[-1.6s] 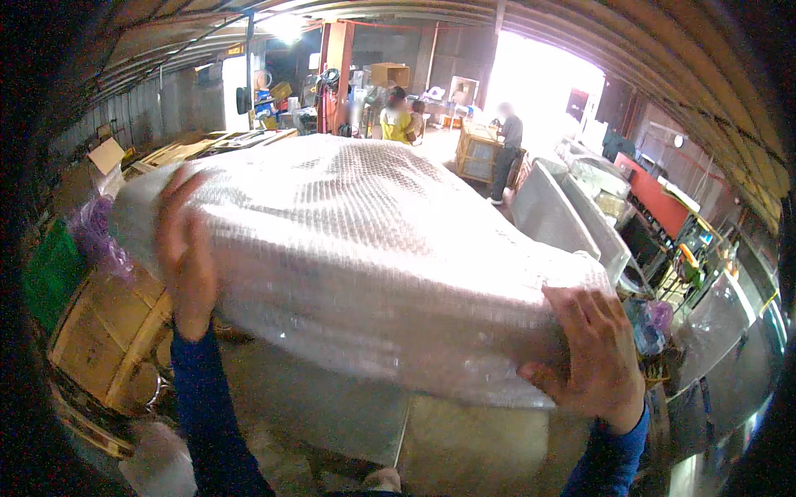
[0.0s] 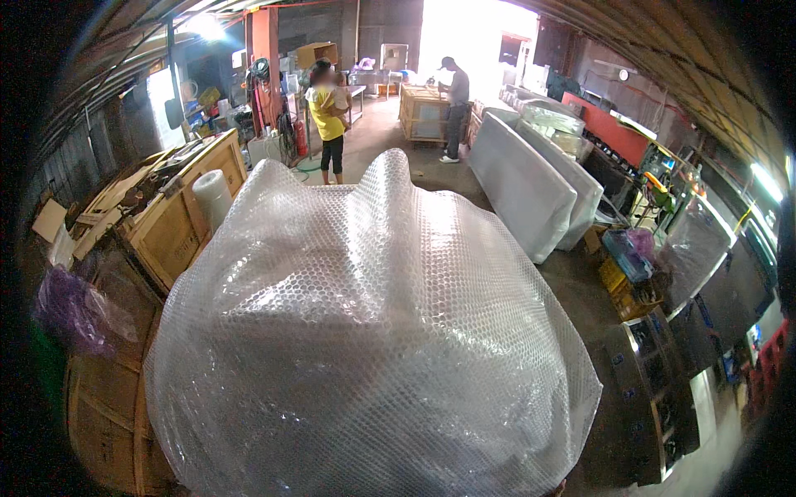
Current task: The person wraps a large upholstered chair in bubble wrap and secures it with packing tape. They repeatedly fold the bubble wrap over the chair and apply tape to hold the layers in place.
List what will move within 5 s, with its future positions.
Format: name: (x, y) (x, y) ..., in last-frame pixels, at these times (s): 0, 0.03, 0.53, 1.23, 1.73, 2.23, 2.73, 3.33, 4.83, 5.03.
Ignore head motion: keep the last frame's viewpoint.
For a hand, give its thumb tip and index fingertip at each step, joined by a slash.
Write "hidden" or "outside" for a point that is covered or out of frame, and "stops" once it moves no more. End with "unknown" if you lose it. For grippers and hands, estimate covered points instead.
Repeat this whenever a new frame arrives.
large bubble wrap sheet: (373, 335) (374, 332) (366, 296) (366, 292) (374, 289) stops
left hand: (388, 434)/(388, 425) (386, 434)/(386, 425) (341, 406)/(338, 402) (313, 440)/(308, 437) (378, 487)/(373, 487) (494, 447)/(489, 445) (500, 394)/(490, 397) (529, 299)/(522, 304) (381, 186)/(379, 194) (392, 168)/(409, 164)
right hand: (556, 456)/(549, 447) (555, 455)/(548, 446) (556, 433)/(548, 423) (532, 405)/(515, 402) outside (569, 496)/outside (578, 435)/(577, 438) (574, 338)/(577, 341) (309, 195)/(304, 198) (271, 180)/(254, 184)

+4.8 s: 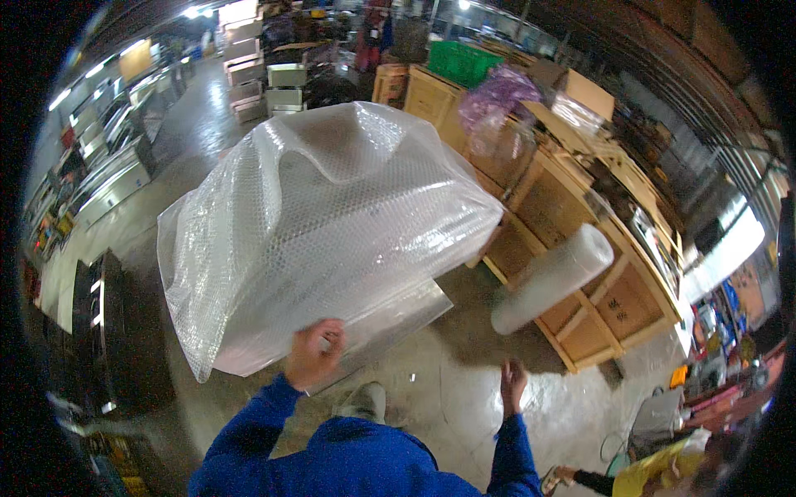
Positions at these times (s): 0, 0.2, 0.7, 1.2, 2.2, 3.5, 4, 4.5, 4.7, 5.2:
large bubble wrap sheet: (330, 230) (330, 230) (329, 187) (320, 164) (327, 212) (369, 203) (326, 232) stops
red packing tape dispenser: hidden hidden hidden hidden hidden (676, 274) (676, 274) (676, 274) (676, 274) (666, 290)
left hand: (345, 340)/(339, 325) (281, 245)/(246, 221) (178, 125)/(173, 120) (180, 76)/(163, 81) (202, 269)/(200, 262) (422, 268)/(416, 245) (555, 275)/(556, 272) (551, 223)/(552, 222) (559, 220)/(558, 220) (596, 248)/(596, 247)
right hand: (504, 362)/(509, 360) (487, 239)/(498, 225) (450, 95)/(454, 88) (433, 51)/(444, 51) (472, 166)/(474, 162) (507, 273)/(509, 261) (521, 348)/(522, 346) (610, 281)/(613, 281) (664, 284)/(667, 287) (665, 296)/(667, 302)

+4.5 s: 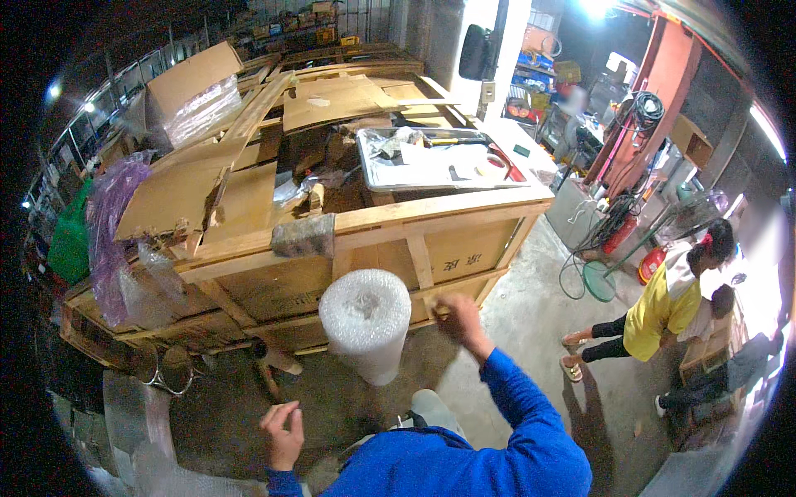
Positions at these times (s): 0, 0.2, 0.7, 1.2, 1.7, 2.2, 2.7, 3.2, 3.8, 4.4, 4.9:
red packing tape dispenser: (502, 165) (502, 165) (489, 172) (449, 169) outside outside hidden hidden hidden hidden hidden
left hand: (297, 413)/(295, 406) (297, 383)/(295, 379) (373, 328)/(370, 320) (444, 354)/(437, 349) outside outside unknown
right hand: (434, 309)/(436, 302) (496, 200)/(504, 197) (493, 176)/(500, 177) (456, 175)/(440, 164) outside outside unknown

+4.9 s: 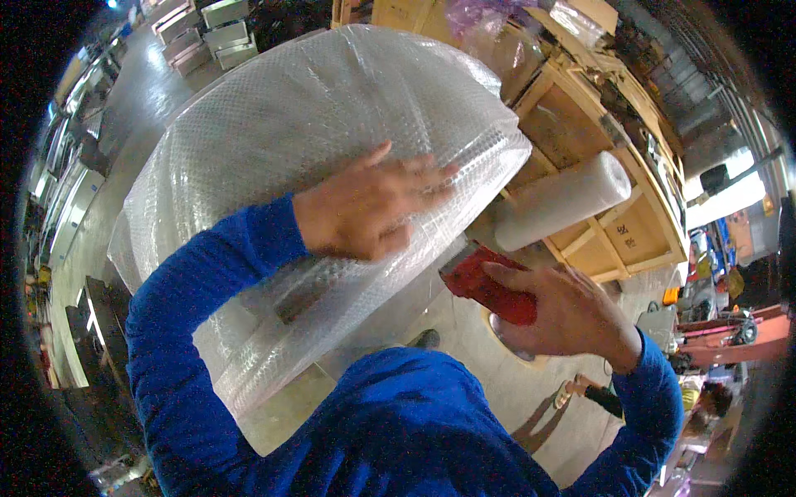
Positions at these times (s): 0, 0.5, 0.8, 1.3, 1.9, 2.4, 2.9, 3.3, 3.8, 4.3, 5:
red packing tape dispenser: (494, 288) (449, 306) (475, 299) (548, 234) (541, 203) (542, 192) (531, 131) (554, 143) (532, 173) (518, 294) (386, 442)
left hand: (403, 232)/(439, 190) (394, 275)/(414, 225) (505, 150)/(504, 108) (533, 108)/(508, 101) (511, 167)/(503, 190) (499, 154)/(497, 170) (393, 92)/(379, 78) (438, 127)/(441, 100) (487, 183)/(500, 157) (472, 149)/(482, 128) (303, 390)/(320, 363)
right hand: (509, 329)/(497, 283) (459, 325)/(455, 305) (479, 314)/(467, 297) (560, 255)/(540, 229) (556, 247)/(546, 194) (549, 240)/(544, 179) (534, 144)/(499, 113) (559, 165)/(530, 139) (543, 200)/(537, 184) (518, 307)/(515, 271) (407, 445)/(398, 427)

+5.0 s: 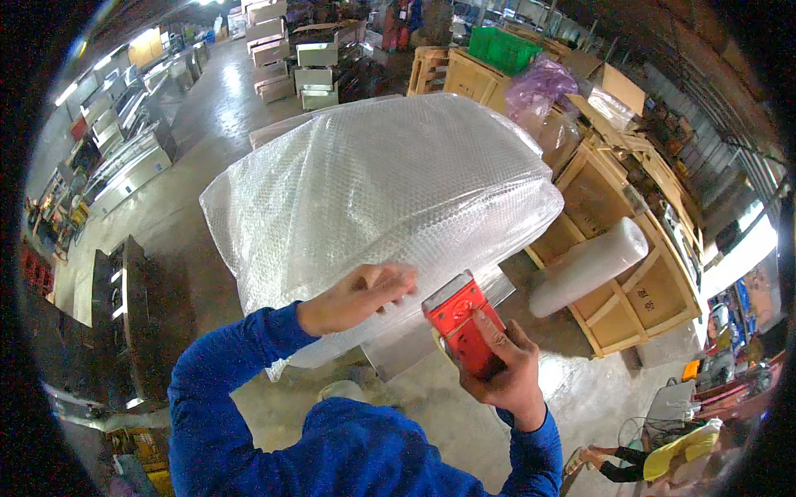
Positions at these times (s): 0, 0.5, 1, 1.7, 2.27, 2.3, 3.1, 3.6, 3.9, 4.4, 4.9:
large bubble wrap sheet: (379, 211) (379, 211) (379, 211) (379, 211) (379, 211) (379, 211) (379, 211) (379, 211) (330, 223) (308, 237) (273, 238)
red packing tape dispenser: (465, 326) (417, 294) (448, 336) (443, 240) (450, 247) (454, 253) (444, 328) (446, 145) (431, 165) stops
left hand: (404, 287)/(414, 283) (412, 249)/(422, 257) (413, 269)/(429, 285) (417, 163)/(411, 166) (403, 181)/(413, 165) (403, 182)/(412, 166) (416, 271)/(435, 248) (271, 320)/(256, 303) (282, 348)/(292, 353) (305, 382)/(310, 378) (211, 247)/(230, 256)
right hand: (468, 364)/(476, 313) (426, 346)/(433, 285) (431, 377)/(461, 344) (456, 265)/(457, 215) (450, 262)/(451, 238) (456, 270)/(456, 244) (447, 331)/(451, 323) (457, 168)/(450, 139) (425, 219)/(429, 198) (292, 368)/(298, 371) (282, 386)/(286, 388)

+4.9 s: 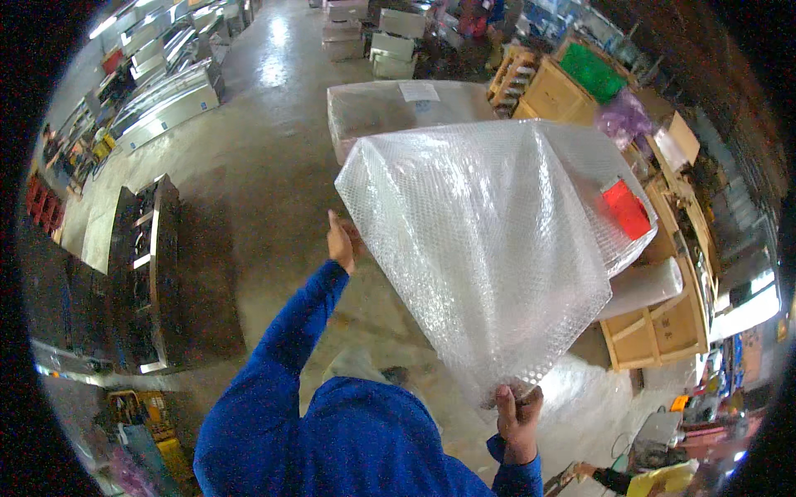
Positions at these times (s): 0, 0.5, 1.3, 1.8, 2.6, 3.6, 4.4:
large bubble wrap sheet: (498, 236) (475, 255) (492, 249) (484, 261) (510, 231) (507, 247) (537, 260)
red packing tape dispenser: (626, 209) (626, 209) (626, 209) (626, 209) (618, 198) (493, 377) (484, 374)
left hand: (330, 212)/(353, 227) (344, 205)/(352, 218) (362, 202)/(370, 214) (378, 284)/(367, 267) (456, 360)/(452, 351) (469, 359)/(468, 345) (473, 352)/(478, 349)
right hand: (501, 388)/(503, 389) (525, 438)/(526, 435) (494, 406)/(492, 409) (482, 385)/(483, 379) (622, 210)/(634, 186) (478, 399)/(509, 369) (473, 396)/(503, 365)

